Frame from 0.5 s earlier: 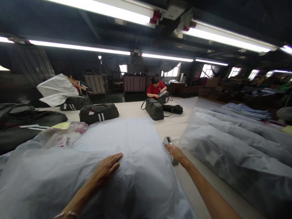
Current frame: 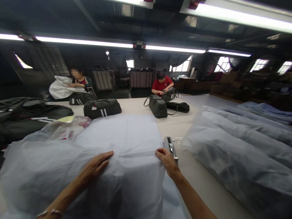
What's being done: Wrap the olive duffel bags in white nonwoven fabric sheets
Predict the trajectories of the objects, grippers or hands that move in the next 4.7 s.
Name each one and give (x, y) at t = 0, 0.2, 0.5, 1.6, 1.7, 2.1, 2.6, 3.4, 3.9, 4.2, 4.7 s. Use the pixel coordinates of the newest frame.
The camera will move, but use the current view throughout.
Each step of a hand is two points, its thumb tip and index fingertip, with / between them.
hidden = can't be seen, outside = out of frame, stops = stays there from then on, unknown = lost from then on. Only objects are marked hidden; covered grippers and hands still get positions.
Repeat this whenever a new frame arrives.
white nonwoven fabric sheet: (91, 181) (103, 181) (104, 179) (99, 177) (100, 177) (100, 179) (100, 177) (97, 166) (97, 164) (92, 169) (74, 182)
left hand: (108, 161)/(113, 154) (109, 164)/(114, 155) (109, 165)/(113, 152) (109, 164)/(111, 154) (109, 164)/(111, 154) (108, 165)/(111, 155) (111, 166)/(114, 156) (112, 169)/(114, 156) (112, 169)/(114, 155) (112, 167)/(114, 156) (95, 161)/(98, 154)

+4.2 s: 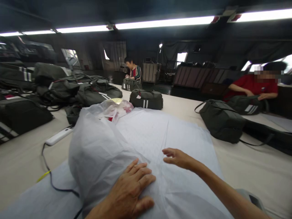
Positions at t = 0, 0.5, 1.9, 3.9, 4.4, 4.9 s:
white nonwoven fabric sheet: (125, 182) (105, 182) (98, 165) hidden hidden (104, 171)
left hand: (153, 205)/(156, 182) (131, 172)/(136, 162) (109, 136)/(109, 137) unknown
right hand: (162, 162)/(160, 153) (139, 181)/(144, 165) (117, 141)/(121, 145) unknown

